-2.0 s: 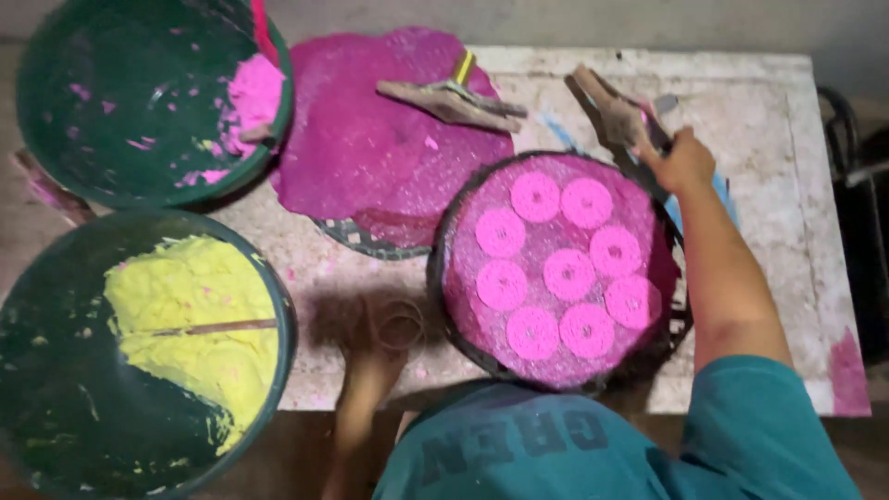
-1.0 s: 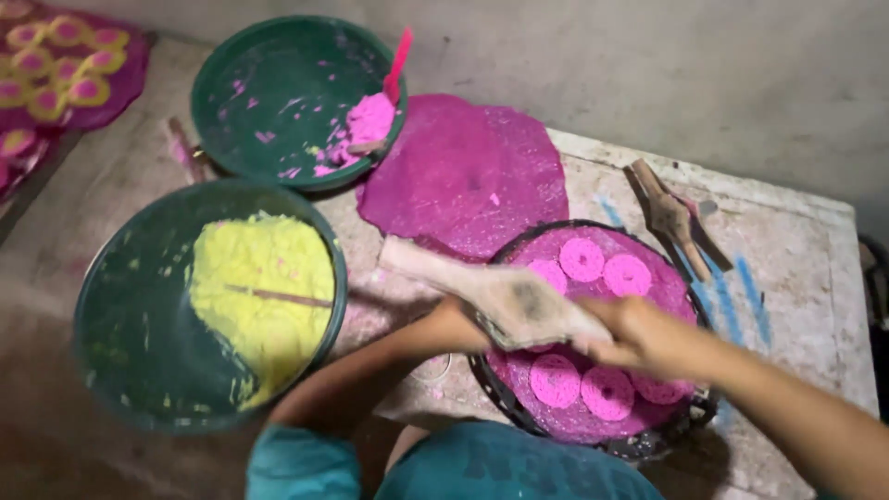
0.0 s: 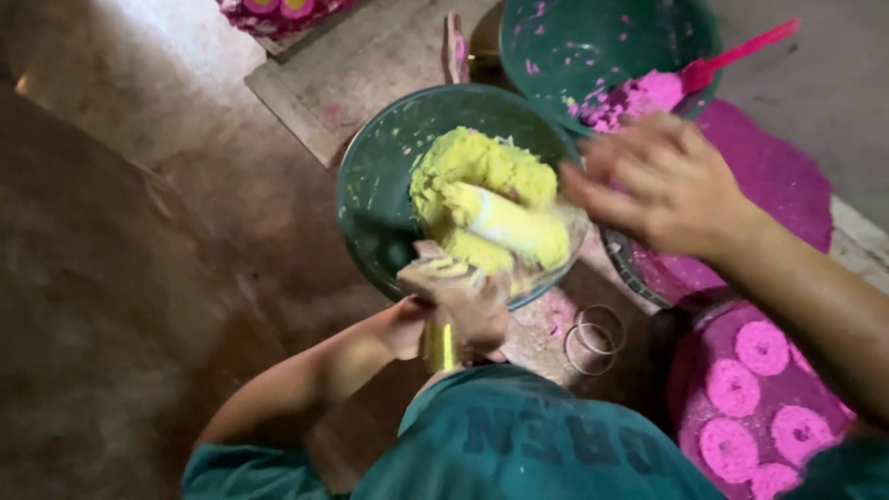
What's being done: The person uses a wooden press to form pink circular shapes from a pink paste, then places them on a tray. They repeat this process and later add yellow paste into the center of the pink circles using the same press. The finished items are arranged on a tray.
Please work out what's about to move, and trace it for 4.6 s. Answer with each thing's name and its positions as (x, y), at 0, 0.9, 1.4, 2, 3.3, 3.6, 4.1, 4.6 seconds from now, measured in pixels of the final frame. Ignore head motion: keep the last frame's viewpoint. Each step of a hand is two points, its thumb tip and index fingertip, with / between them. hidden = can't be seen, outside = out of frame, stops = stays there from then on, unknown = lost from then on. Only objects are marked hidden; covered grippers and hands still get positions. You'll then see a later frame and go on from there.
wooden press base with brass barrel: (444, 299) (378, 244) (428, 233) (480, 235) (446, 196) (436, 171) (405, 141) (574, 284)
wooden press handle with white plunger: (479, 229) (369, 158) (446, 151) (541, 177) (488, 101) (455, 83) (412, 71) (688, 322)
wooden spatula with yellow paste: (523, 249) (506, 267) (534, 271) (547, 242) (481, 168) (511, 235) (496, 260) (485, 265)
left hand: (464, 326)/(479, 325) (400, 222)/(381, 208) (446, 227)/(429, 194) (504, 241)/(506, 196) (473, 186)/(452, 142) (458, 181)/(440, 135) (442, 163)/(387, 118) (558, 350)/(565, 308)
right hand: (605, 203)/(583, 183) (534, 272)/(491, 260) (591, 286)/(550, 259) (605, 282)/(576, 238) (532, 229)/(516, 178) (536, 254)/(519, 218) (488, 281)/(472, 245) (794, 347)/(702, 236)

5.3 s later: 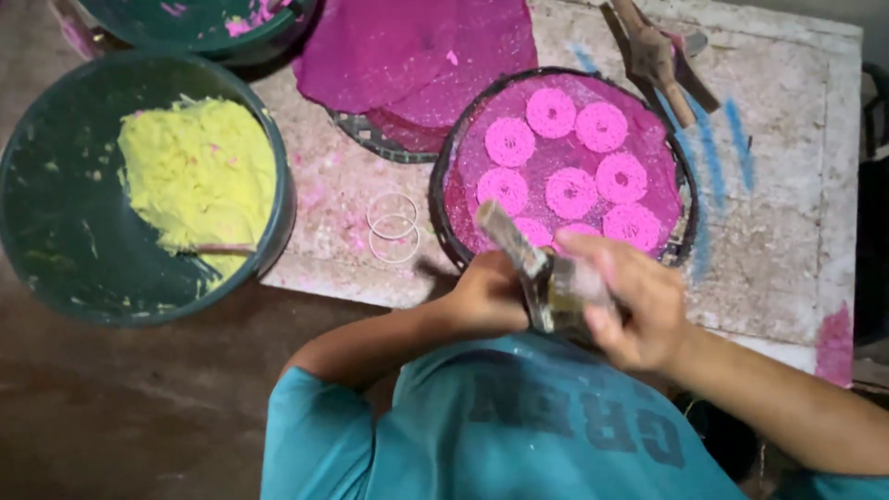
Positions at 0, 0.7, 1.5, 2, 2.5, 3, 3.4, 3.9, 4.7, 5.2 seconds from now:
wooden press base with brass barrel: (535, 278) (569, 247) (542, 200) (531, 170) (550, 125) (539, 112) (585, 101) (585, 101) (630, 109) (671, 138)
wooden press handle with white plunger: (581, 285) (625, 223) (596, 196) (571, 162) (596, 109) (572, 103) (635, 82) (617, 91) (663, 105) (714, 136)
left hand: (570, 308)/(569, 274) (501, 136)/(546, 112) (495, 101)/(518, 100) (477, 69)/(496, 80) (494, 20)/(516, 19) (482, 18)/(499, 25) outside (535, 3)/(548, 14) (592, 12)/(600, 24) (647, 17)/(660, 29)
right hand: (583, 302)/(591, 237) (667, 253)/(630, 293) (630, 228)/(605, 261) (602, 189)/(599, 223) (635, 140)/(611, 179) (598, 127)/(593, 159) (672, 116)/(653, 161) (640, 114)/(633, 139) (688, 123)/(684, 160) (741, 172)/(721, 222)

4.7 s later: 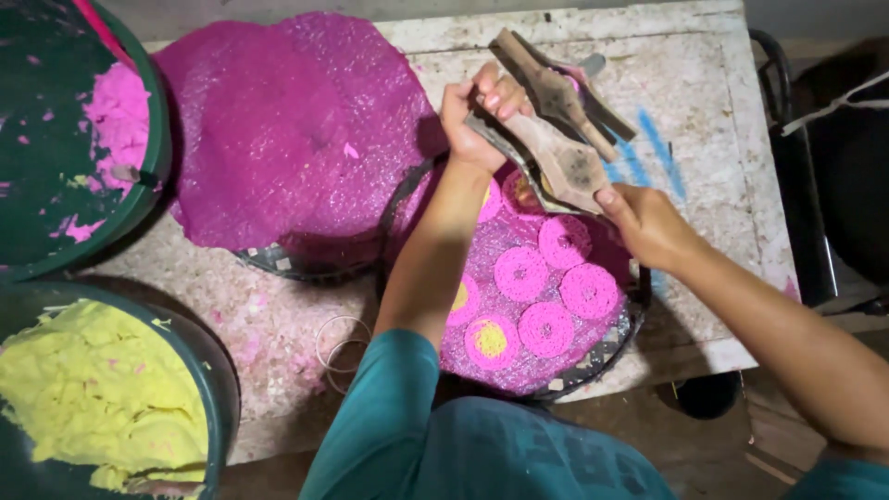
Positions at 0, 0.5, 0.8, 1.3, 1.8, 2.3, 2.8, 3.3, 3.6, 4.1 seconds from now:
wooden press base with brass barrel: (538, 178) (595, 207) (601, 216) (605, 234) (614, 265) (586, 313) (572, 309) (547, 275) (538, 268) (373, 217)
wooden press handle with white plunger: (571, 168) (641, 200) (637, 210) (643, 233) (650, 262) (617, 306) (598, 301) (569, 261) (562, 258) (409, 210)
left hand: (467, 81)/(480, 92) (528, 93)/(546, 103) (538, 110)/(549, 126) (543, 124)/(553, 137) (550, 155)/(560, 171) (515, 190)/(524, 203) (498, 197)/(508, 210) (485, 138)/(494, 165) (481, 143)/(487, 167) (226, 251)/(258, 198)
right hand: (601, 185)/(607, 210) (666, 225)/(658, 270) (651, 233)/(652, 260) (653, 253)/(645, 280) (665, 284)/(666, 287) (640, 313)/(640, 349) (624, 309)/(626, 319) (601, 262)/(604, 276) (594, 260)/(600, 268) (464, 203)/(489, 215)

